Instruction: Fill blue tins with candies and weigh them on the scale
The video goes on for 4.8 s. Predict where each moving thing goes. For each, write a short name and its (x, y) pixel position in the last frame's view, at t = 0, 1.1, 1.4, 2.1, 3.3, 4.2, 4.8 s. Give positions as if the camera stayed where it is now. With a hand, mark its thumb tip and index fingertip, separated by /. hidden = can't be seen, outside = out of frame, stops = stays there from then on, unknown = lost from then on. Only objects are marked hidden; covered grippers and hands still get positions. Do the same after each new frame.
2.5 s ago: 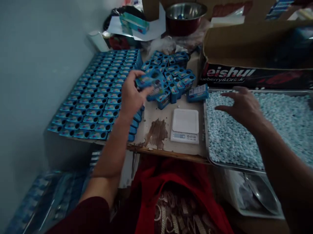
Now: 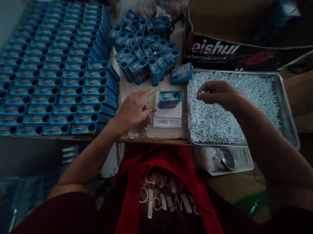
blue candy tin: (170, 99) (170, 99) (170, 99) (184, 94) (185, 95) (88, 25) (102, 53)
blue candy tin: (154, 72) (154, 72) (154, 72) (154, 72) (154, 72) (156, 71) (152, 87)
left hand: (155, 109)/(157, 91) (151, 103)/(148, 83) (162, 105)/(156, 83) (180, 97)/(187, 93) (180, 98)/(183, 91) (109, 33)/(77, 6) (110, 61)/(100, 42)
right hand: (194, 97)/(197, 96) (212, 104)/(211, 100) (192, 87)/(194, 90) (202, 91)/(199, 92) (191, 92)/(199, 94) (165, 79)/(161, 75) (155, 85)/(159, 88)

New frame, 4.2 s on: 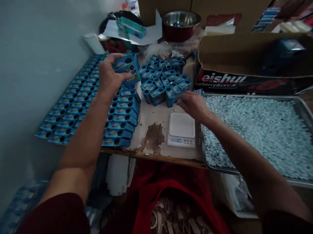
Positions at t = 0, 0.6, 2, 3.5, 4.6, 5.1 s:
blue candy tin: (127, 70) (131, 84) (132, 90) (132, 90) hidden hidden
blue candy tin: (171, 97) (168, 110) (186, 122) (205, 123) (133, 76) (133, 82)
blue candy tin: (157, 96) (157, 96) (157, 96) (157, 96) (149, 89) (184, 113)
left hand: (139, 73)/(123, 60) (135, 89)/(130, 77) (181, 132)/(178, 112) (200, 125)/(205, 119) (137, 78)/(133, 71) (143, 84)/(135, 82)
right hand: (179, 103)/(176, 99) (171, 108)/(174, 110) unknown

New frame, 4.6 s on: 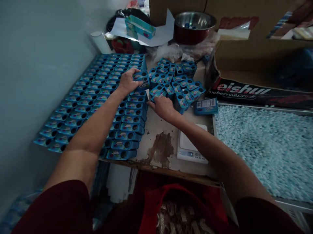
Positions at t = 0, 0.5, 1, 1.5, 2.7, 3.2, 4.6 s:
blue candy tin: (158, 95) (198, 126) (198, 135) (198, 135) (198, 135) (198, 135) (229, 134)
left hand: (145, 83)/(141, 74) (152, 89)/(142, 86) (157, 110)/(150, 99) (172, 131)/(172, 120) (178, 141)/(179, 130) (183, 140)/(180, 129) (222, 135)/(225, 127)
right hand: (148, 101)/(155, 104) (198, 127)/(204, 129) (230, 151)/(225, 140) (248, 138)/(253, 138) (205, 135)/(204, 135) (231, 122)/(235, 122) (234, 130)/(232, 133)

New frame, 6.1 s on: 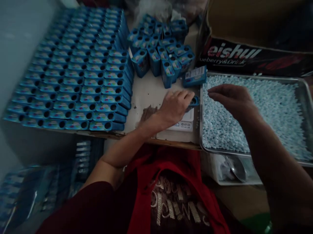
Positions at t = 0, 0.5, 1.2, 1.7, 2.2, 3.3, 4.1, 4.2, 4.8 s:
blue candy tin: (191, 102) (115, 16) (124, 47) hidden hidden hidden hidden hidden hidden
blue candy tin: (155, 61) (153, 62) (160, 88) (175, 101) (172, 100) (173, 99) (210, 96) (209, 92) (187, 103)
bunch of blue tins: (161, 47) (161, 47) (161, 47) (166, 44) (169, 46) (165, 45) stops
left hand: (185, 107)/(191, 93) (123, 28)/outside (129, 59)/(126, 46) (160, 33)/(149, 16) (157, 47)/(153, 29) (171, 106)/(167, 91) (200, 95)/(211, 90) (202, 95)/(206, 86) (182, 109)/(177, 89)
right hand: (207, 94)/(206, 91) (153, 56)/(148, 59) (165, 82)/(167, 87) (180, 102)/(180, 98) (203, 102)/(201, 96) (222, 111)/(224, 109) (221, 99)/(220, 96) (219, 101)/(219, 96) (220, 107)/(227, 109)

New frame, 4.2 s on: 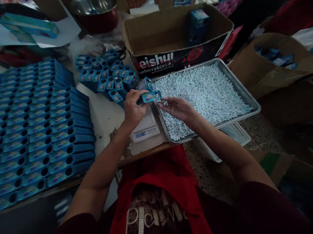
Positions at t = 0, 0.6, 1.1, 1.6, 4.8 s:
blue candy tin: (151, 98) (136, 114) (133, 114) (133, 114) hidden
left hand: (150, 101)/(148, 93) (138, 120)/(126, 105) (104, 122)/(97, 119) (108, 121)/(98, 115) (122, 128)/(119, 111)
right hand: (167, 99)/(163, 96) (169, 103)/(173, 103) (180, 92)/(179, 91) (171, 94)/(172, 97) unknown

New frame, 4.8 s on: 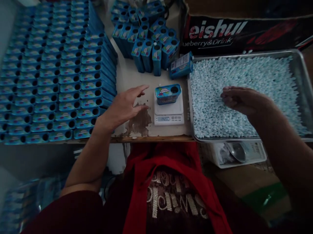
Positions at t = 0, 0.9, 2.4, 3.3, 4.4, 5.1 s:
left hand: (149, 106)/(149, 86) (144, 109)/(146, 95) (162, 103)/(155, 77) (158, 103)/(149, 80) (151, 105)/(145, 86) (157, 105)/(156, 81)

